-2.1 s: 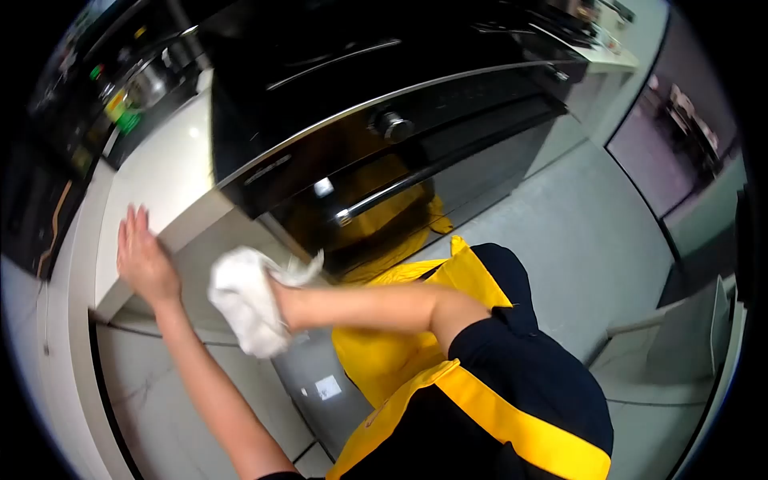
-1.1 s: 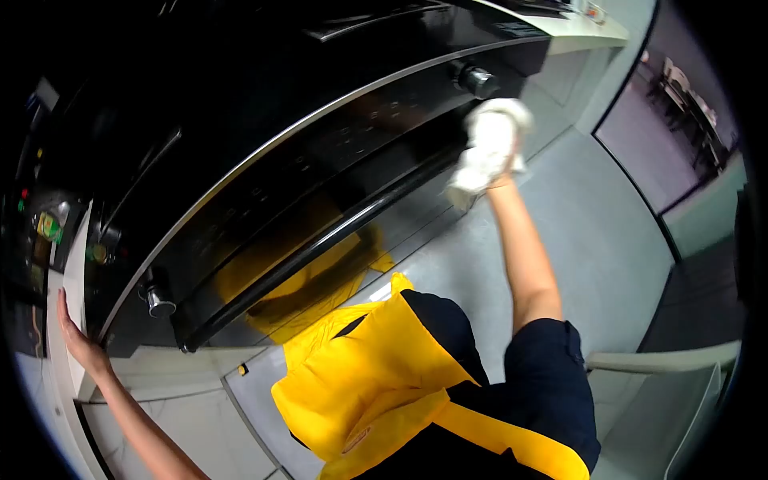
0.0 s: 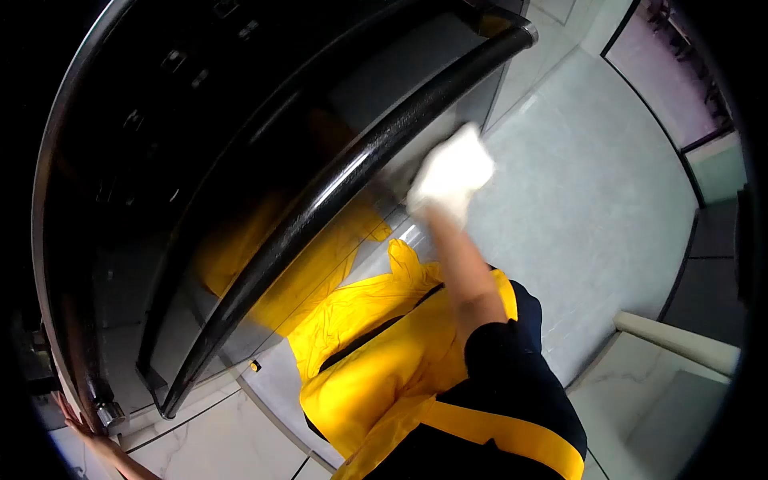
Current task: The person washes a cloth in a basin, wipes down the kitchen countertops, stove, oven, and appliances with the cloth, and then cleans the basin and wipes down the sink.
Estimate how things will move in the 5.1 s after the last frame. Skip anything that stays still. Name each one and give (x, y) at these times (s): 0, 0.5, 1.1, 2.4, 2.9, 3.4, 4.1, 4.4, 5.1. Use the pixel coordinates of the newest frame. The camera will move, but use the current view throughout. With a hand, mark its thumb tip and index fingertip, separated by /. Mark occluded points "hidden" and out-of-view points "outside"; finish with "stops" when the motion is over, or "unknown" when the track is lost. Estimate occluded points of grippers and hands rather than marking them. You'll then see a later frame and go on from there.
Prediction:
white cleaning cloth: (451, 175) (394, 227) (264, 346) (255, 348) (465, 141) (263, 321) (169, 419) (180, 422) (286, 454)
left hand: (64, 421)/(56, 394) (66, 424)/(55, 396) (68, 420)/(57, 395) (73, 418)/(61, 398) (69, 417)/(56, 396) (68, 413)/(55, 394) (72, 419)/(57, 410) (74, 418)/(58, 409) (76, 415)/(60, 403)
right hand: (426, 152)/(429, 148) (382, 216)/(398, 208) (253, 349)/(255, 333) (244, 355)/(234, 346) (399, 141)/(406, 130) (257, 314)/(250, 318) (166, 424)/(151, 416) (172, 421)/(164, 417) (280, 460)/(257, 449)

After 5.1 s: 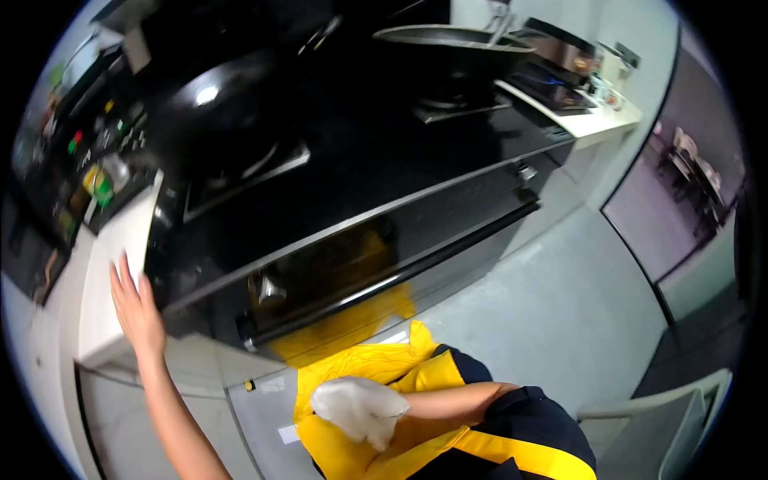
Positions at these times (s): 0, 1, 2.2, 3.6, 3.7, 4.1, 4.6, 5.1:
white cleaning cloth: (358, 408) (709, 222) (523, 73) (556, 91) (565, 89) (564, 80) (526, 63) (503, 53)
black and blue induction cooktop: (550, 90) (550, 90) (529, 80) (527, 85) stops
left hand: (140, 277)/(122, 253) (623, 149)/(604, 139) (541, 79)/(520, 70) (544, 89)/(549, 104) (542, 90)/(547, 107) (531, 80)/(515, 81) (533, 80)/(518, 74) (529, 76)/(517, 77)
right hand: (346, 415)/(329, 401) (706, 205)/(708, 208) (520, 72)/(513, 62) (573, 98)/(557, 94) (582, 96)/(566, 91) (572, 73)/(566, 76) (521, 63)/(508, 56) (507, 58)/(491, 52)

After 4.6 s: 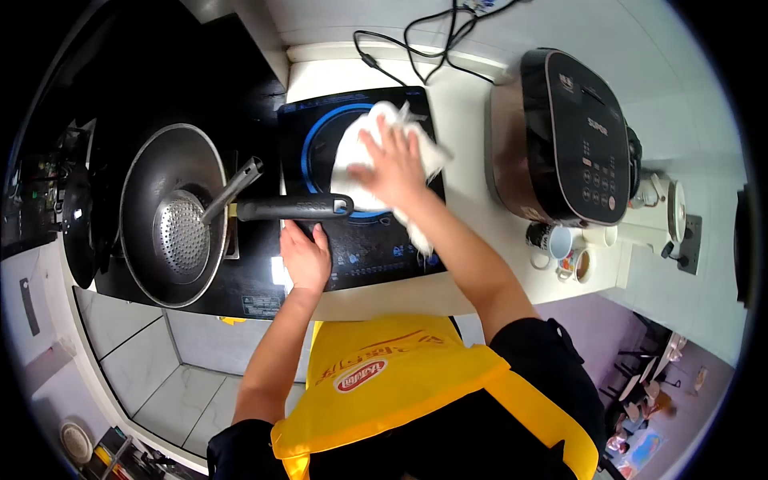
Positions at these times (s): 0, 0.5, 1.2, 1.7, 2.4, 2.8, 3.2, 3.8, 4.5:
white cleaning cloth: (382, 162) (334, 137) (420, 107) (441, 244) (394, 265) (313, 303) (265, 270) (293, 137) (265, 114)
black and blue induction cooktop: (358, 190) (362, 185) (375, 187) (379, 187) (389, 188) (394, 183) stops
left hand: (317, 227)/(289, 216) (307, 224)/(293, 213) (318, 221)/(302, 208) (316, 216)/(304, 208) (328, 221)/(315, 209) (322, 224)/(321, 208) (251, 286)/(274, 274) (267, 130)/(240, 128) (280, 102)/(262, 99)
right hand: (352, 170)/(363, 132) (295, 179)/(296, 142) (420, 100)/(434, 83) (443, 251)/(461, 232) (392, 273)/(406, 281) (322, 293)/(325, 287) (271, 336)/(263, 308) (376, 246)/(377, 209) (376, 245)/(377, 209)

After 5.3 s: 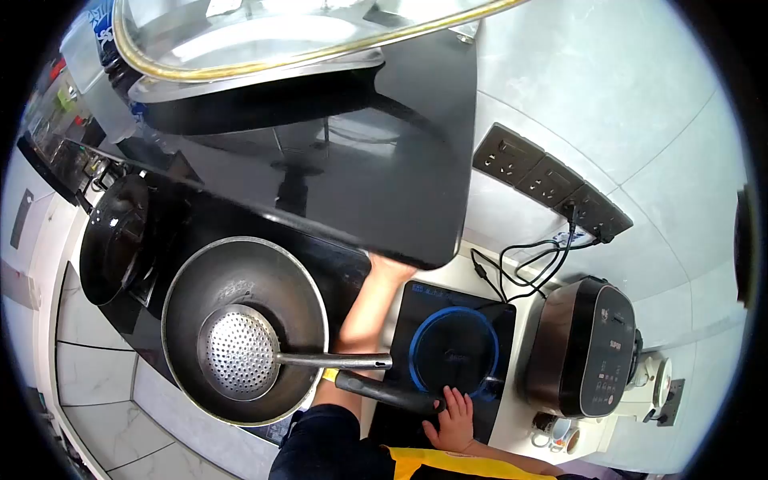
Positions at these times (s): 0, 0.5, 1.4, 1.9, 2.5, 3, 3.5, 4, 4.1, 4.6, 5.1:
white cleaning cloth: (376, 250) (391, 228) (374, 265) (411, 295) (373, 378) (406, 454) (488, 477) (530, 460) (538, 460) (553, 460) (567, 459)
red-patterned mug of tea: (568, 440) (568, 440) (568, 440) (568, 440) (568, 440) (568, 440) (571, 441) (579, 442) (584, 440) (605, 420) (606, 420)
dark mug with pale blue interior: (553, 426) (553, 426) (553, 426) (553, 426) (553, 426) (553, 426) (553, 426) (564, 422) (570, 423) (582, 426) (588, 433)
left hand: (420, 237)/(380, 209) (417, 219)/(396, 190) (350, 236)/(324, 236) (407, 309)/(392, 300) (387, 418)/(372, 408) outside/(397, 471) (512, 476)/(516, 459) (558, 452)/(556, 420) (564, 453)/(563, 421) (577, 454)/(576, 423) (589, 452)/(591, 425)
right hand: (424, 425)/(434, 400) (427, 426)/(438, 402) (433, 427)/(441, 402) (438, 424)/(448, 402) (446, 427)/(457, 407) (455, 448)/(467, 435) (557, 451)/(550, 452) (571, 456)/(569, 451) (576, 454)/(573, 450) (601, 434)/(598, 429) (586, 449)/(585, 446)

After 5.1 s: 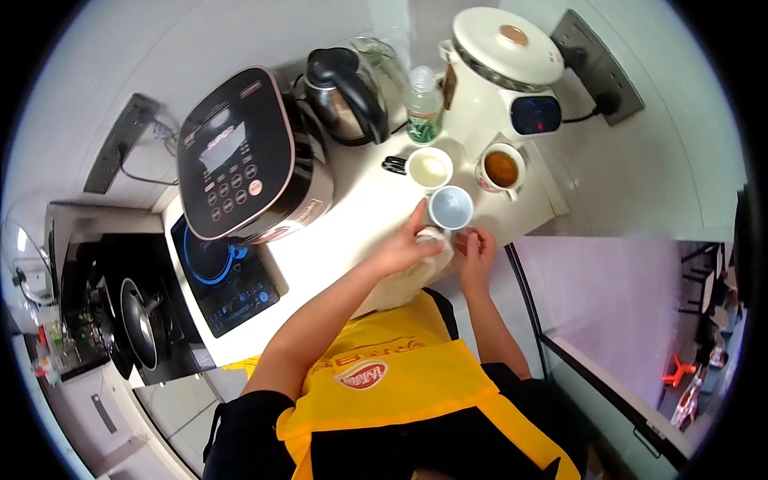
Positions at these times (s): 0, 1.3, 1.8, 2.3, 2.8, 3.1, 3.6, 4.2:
white cleaning cloth: (410, 271) (329, 262) (329, 262) (353, 241) (208, 172) (209, 135) (153, 200) (240, 169)
black and blue induction cooktop: (226, 276) (227, 255) (220, 259) (196, 266) stops
dark mug with pale blue interior: (450, 209) (406, 218) stops
left hand: (440, 245)/(420, 200) (209, 317)/(203, 311) (191, 320)/(184, 315) (192, 282)/(178, 270) (189, 196)/(172, 183) (199, 199)/(184, 179) (164, 204)/(170, 183) (193, 190)/(188, 175)
right hand: (473, 235)/(474, 229) (254, 294)/(264, 270) (254, 291)/(250, 269) (363, 241)/(357, 230) (227, 125)/(249, 90) (211, 114)/(215, 77) (175, 200)/(162, 180) (254, 134)/(252, 113)

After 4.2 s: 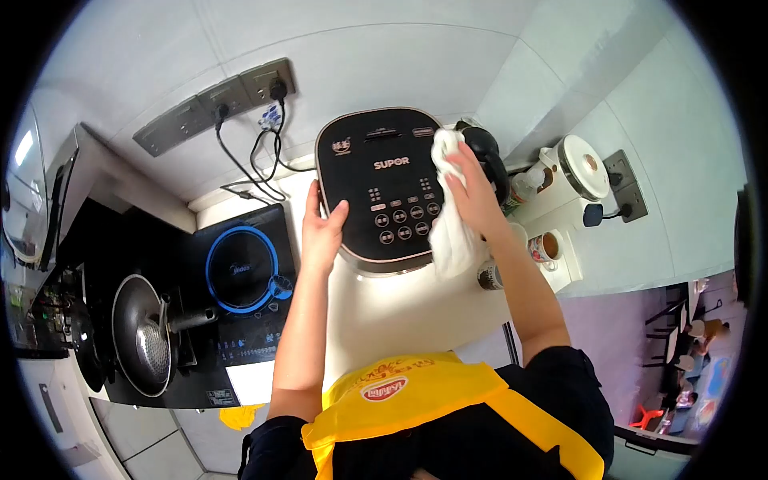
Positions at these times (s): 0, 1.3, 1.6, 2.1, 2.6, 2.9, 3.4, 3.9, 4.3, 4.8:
white cleaning cloth: (452, 206) (459, 223) (435, 299) (352, 341) (279, 328) (300, 292) (293, 165) (286, 228) (296, 290) (337, 348)
left hand: (346, 202)/(318, 183) (357, 236)/(336, 216) (354, 240)/(347, 227) (331, 271)/(308, 236) (292, 314)/(303, 299) (322, 270)/(334, 258) (318, 139)/(332, 142) (306, 206)/(323, 194) (311, 267)/(326, 249) (361, 349)/(345, 333)
right hand: (448, 178)/(449, 160) (435, 191)/(418, 197) (445, 268)/(428, 249) (374, 300)/(344, 286) (303, 348)/(290, 328) (331, 270)/(321, 234) (328, 273)/(317, 239) (329, 271)/(318, 238) (330, 271)/(318, 240) (349, 342)/(339, 338)

